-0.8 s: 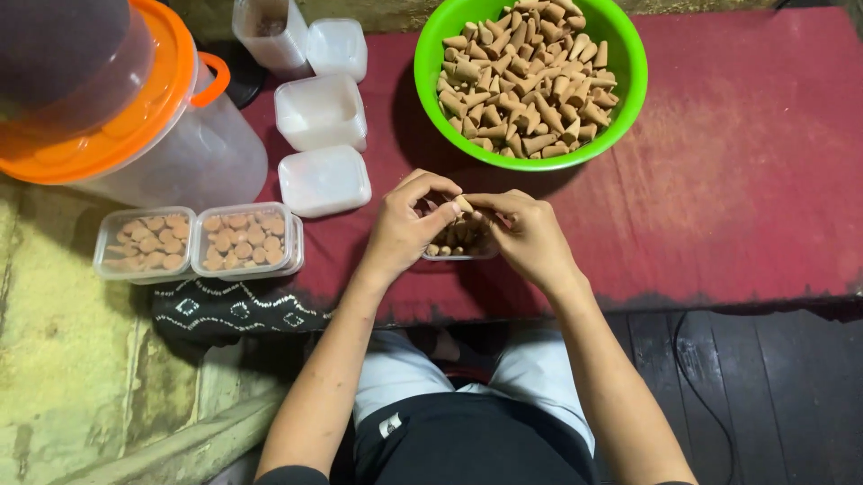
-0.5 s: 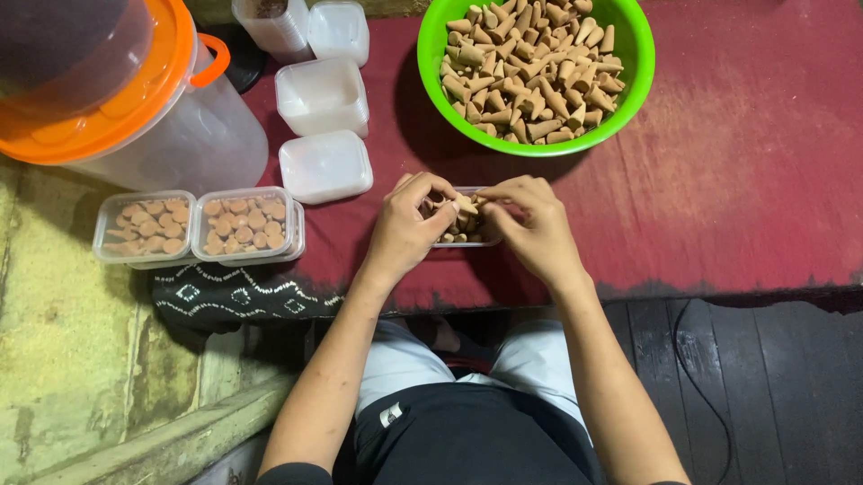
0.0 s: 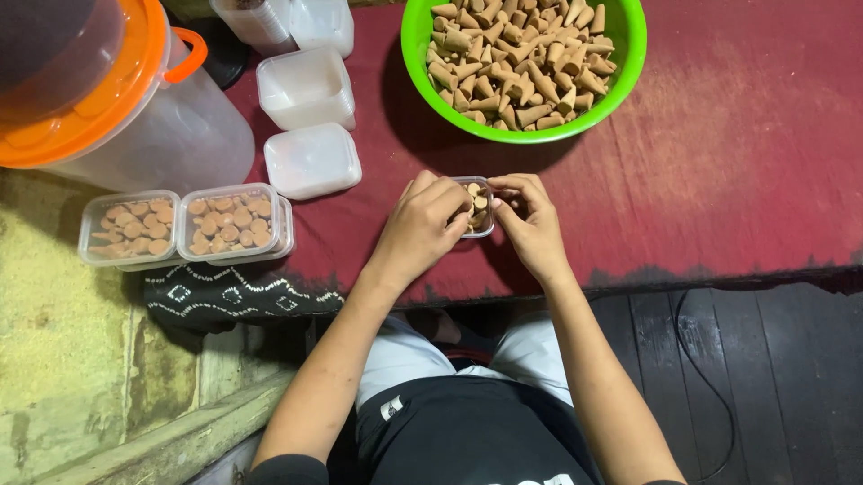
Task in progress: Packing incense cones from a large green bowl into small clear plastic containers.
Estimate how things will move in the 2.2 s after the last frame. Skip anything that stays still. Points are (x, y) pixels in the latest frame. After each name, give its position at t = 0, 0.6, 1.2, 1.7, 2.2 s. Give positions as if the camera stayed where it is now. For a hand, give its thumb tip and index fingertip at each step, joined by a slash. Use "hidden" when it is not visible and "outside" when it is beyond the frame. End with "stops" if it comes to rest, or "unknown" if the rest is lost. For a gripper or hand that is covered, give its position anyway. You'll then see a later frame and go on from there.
left hand: (466, 213)/(467, 211) (452, 214)/(461, 216) (456, 226)/(469, 220) (414, 204)/(414, 181) (411, 199)/(404, 178)
right hand: (493, 201)/(489, 181) (492, 204)/(489, 186) (494, 206)/(483, 197) (485, 208)/(489, 175) (472, 210)/(481, 170)

